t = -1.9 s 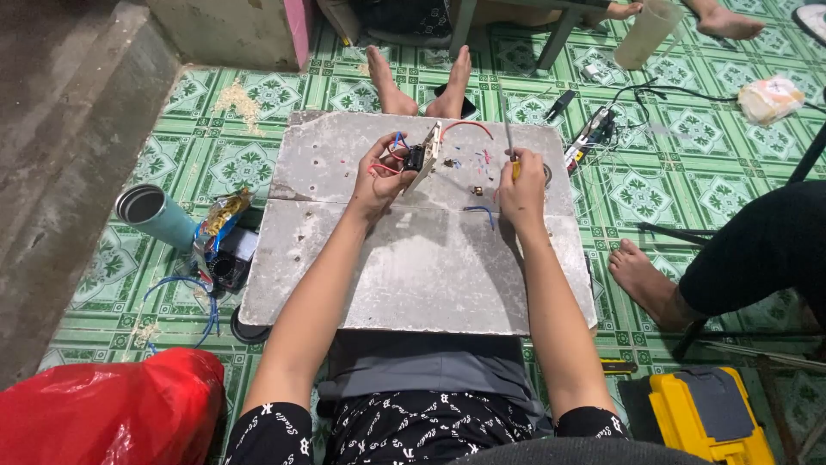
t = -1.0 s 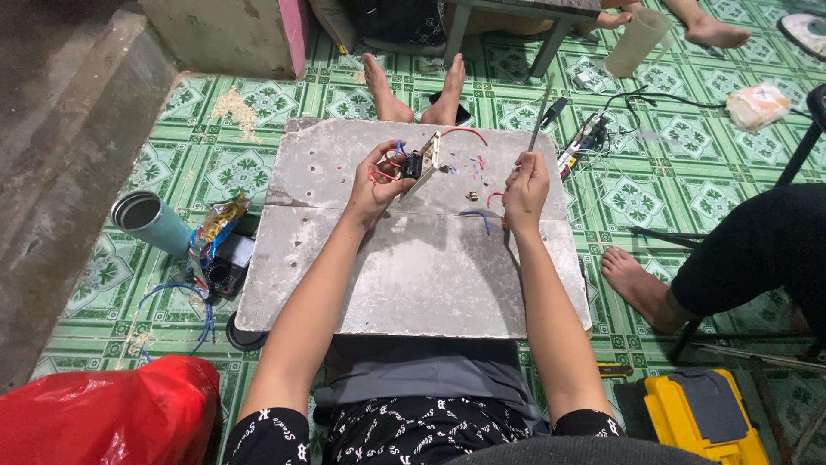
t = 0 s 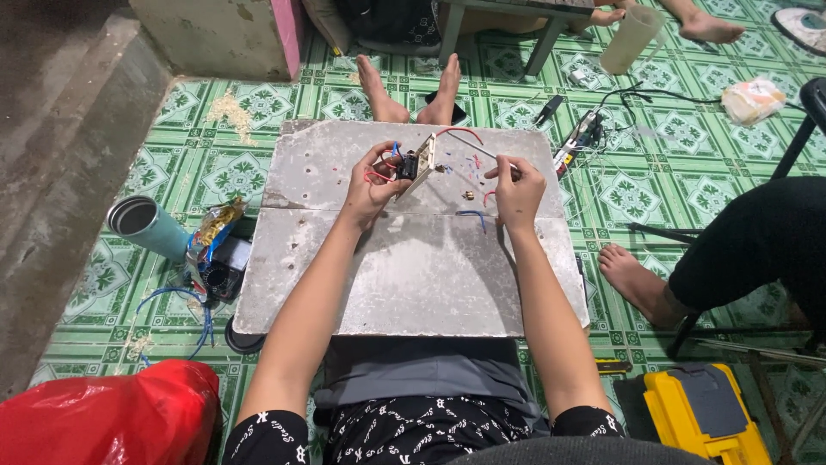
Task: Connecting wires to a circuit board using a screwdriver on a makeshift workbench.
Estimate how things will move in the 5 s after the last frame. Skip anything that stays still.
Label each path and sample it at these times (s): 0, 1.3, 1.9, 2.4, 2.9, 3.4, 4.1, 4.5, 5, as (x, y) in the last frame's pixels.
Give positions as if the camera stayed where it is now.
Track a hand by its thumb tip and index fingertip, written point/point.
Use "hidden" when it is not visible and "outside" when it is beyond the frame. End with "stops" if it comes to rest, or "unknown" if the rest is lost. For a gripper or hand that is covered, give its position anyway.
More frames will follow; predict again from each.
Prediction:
yellow and red screwdriver: (506, 167) (465, 189) (488, 189) (491, 186) (494, 184) (484, 180) (484, 185) (476, 180) (483, 168)
right hand: (501, 156)/(493, 160) (454, 187)/(463, 197) (480, 172)/(479, 169) (501, 156)/(487, 171) (501, 158)/(492, 169) (484, 162)/(479, 179) (492, 167)/(481, 173) (477, 172)/(467, 173) (479, 175)/(479, 144)

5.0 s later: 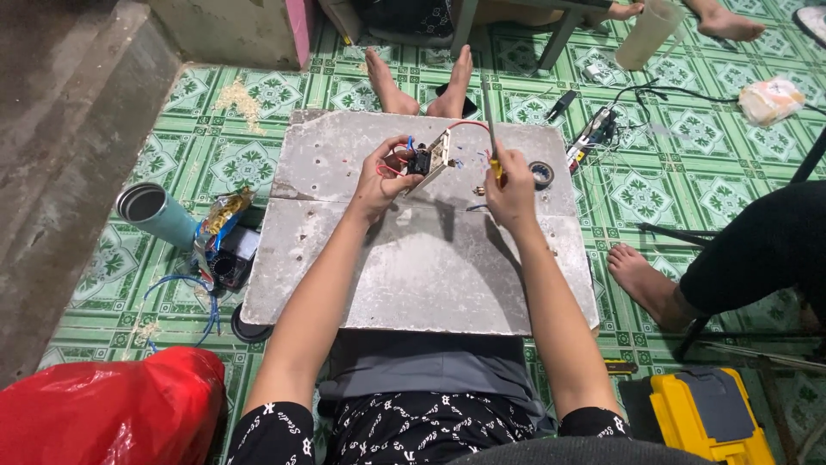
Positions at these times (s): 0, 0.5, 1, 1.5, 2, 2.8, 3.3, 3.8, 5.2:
white socket panel with wires: (429, 161) (431, 168) (443, 192) (450, 221) stops
yellow and red screwdriver: (496, 163) (529, 135) (594, 156) (547, 203) (551, 220) (543, 216) (539, 213) (540, 208) (544, 220)
left hand: (426, 181)/(410, 138) (429, 184)/(415, 144) (434, 205)/(434, 168) (442, 229)/(457, 198) (440, 232)/(458, 199) (434, 234)/(451, 194) stops
right hand: (490, 170)/(492, 138) (527, 154)/(530, 125) (631, 167)/(665, 162) (580, 204)/(627, 178) (590, 224)/(635, 197) (576, 217)/(626, 191) (566, 213)/(631, 197) (595, 220)/(636, 190) (582, 215)/(619, 202)

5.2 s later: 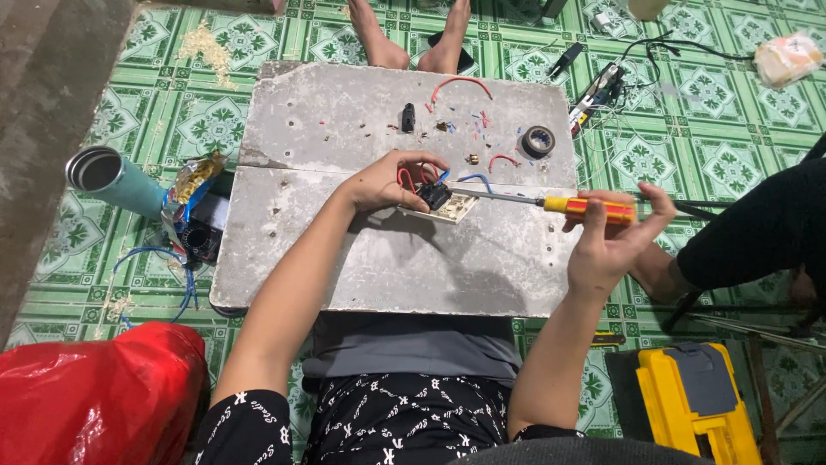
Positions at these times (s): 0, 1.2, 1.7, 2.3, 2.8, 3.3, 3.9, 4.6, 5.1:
white socket panel with wires: (439, 201) (449, 223) stops
yellow and red screwdriver: (551, 203) (528, 262) (527, 268) (526, 266) stops
left hand: (428, 211)/(444, 165) (436, 235)/(458, 202) (436, 234)/(460, 201) stops
right hand: (596, 200)/(639, 184) (537, 279)/(542, 261) (523, 283)/(537, 270) (526, 278)/(535, 272) (523, 282)/(541, 268) (520, 281)/(533, 262) (527, 285)/(548, 265) (533, 281)/(541, 269) (531, 278)/(539, 264)

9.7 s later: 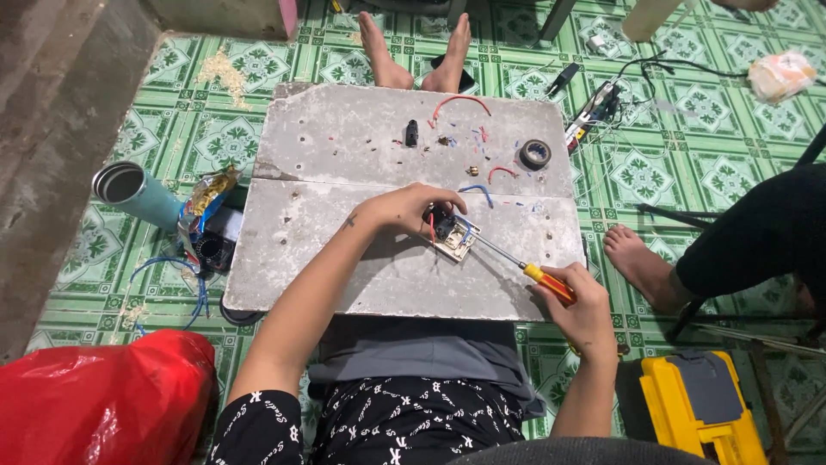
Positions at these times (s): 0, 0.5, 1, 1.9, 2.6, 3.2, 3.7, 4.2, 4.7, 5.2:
yellow and red screwdriver: (529, 269) (529, 272) (529, 268) (530, 268) (532, 267) (529, 266) (531, 270) (523, 274) (526, 273) (559, 252)
right hand: (532, 289)/(540, 274) (532, 293)/(544, 274) (532, 286)/(540, 274) (529, 284)/(533, 264) (531, 284)/(538, 266) (532, 277)/(526, 261) (529, 280)/(526, 262) (521, 286)/(516, 270) (526, 274)/(510, 277) (558, 262)/(553, 238)

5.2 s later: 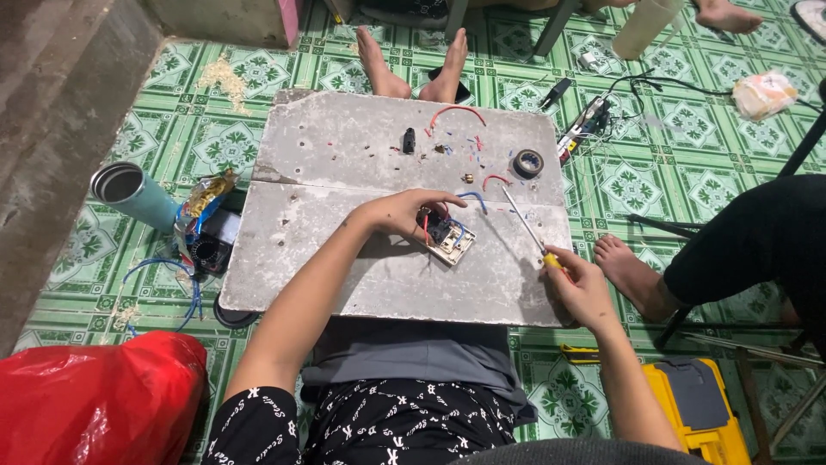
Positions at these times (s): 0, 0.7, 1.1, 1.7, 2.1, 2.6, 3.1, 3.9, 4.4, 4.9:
white socket panel with wires: (444, 234) (434, 206) (426, 192) (431, 191) (440, 198) (454, 214) stops
yellow and red screwdriver: (549, 257) (539, 238) hidden hidden hidden (546, 242) stops
short blue wire: (476, 195) (476, 195) (476, 195) (481, 183) (479, 178) (468, 180) (474, 176) (460, 181) (457, 182) (449, 189)
left hand: (431, 248)/(462, 206) (428, 224)/(434, 187) (424, 210)/(431, 163) (424, 204)/(426, 159) (436, 208)/(440, 155) (453, 223)/(468, 172) (445, 201)/(455, 170) (444, 181)/(448, 178) (445, 181)/(449, 180) (440, 186)/(445, 184)
right hand: (548, 268)/(544, 245) (532, 246)/(541, 224) (495, 214)/(493, 200) (490, 193)/(484, 183) (490, 179)/(480, 174) (470, 182)/(466, 175) (473, 176)/(472, 171) (462, 181)/(466, 170) (466, 180)/(457, 187) (457, 195)/(451, 204)

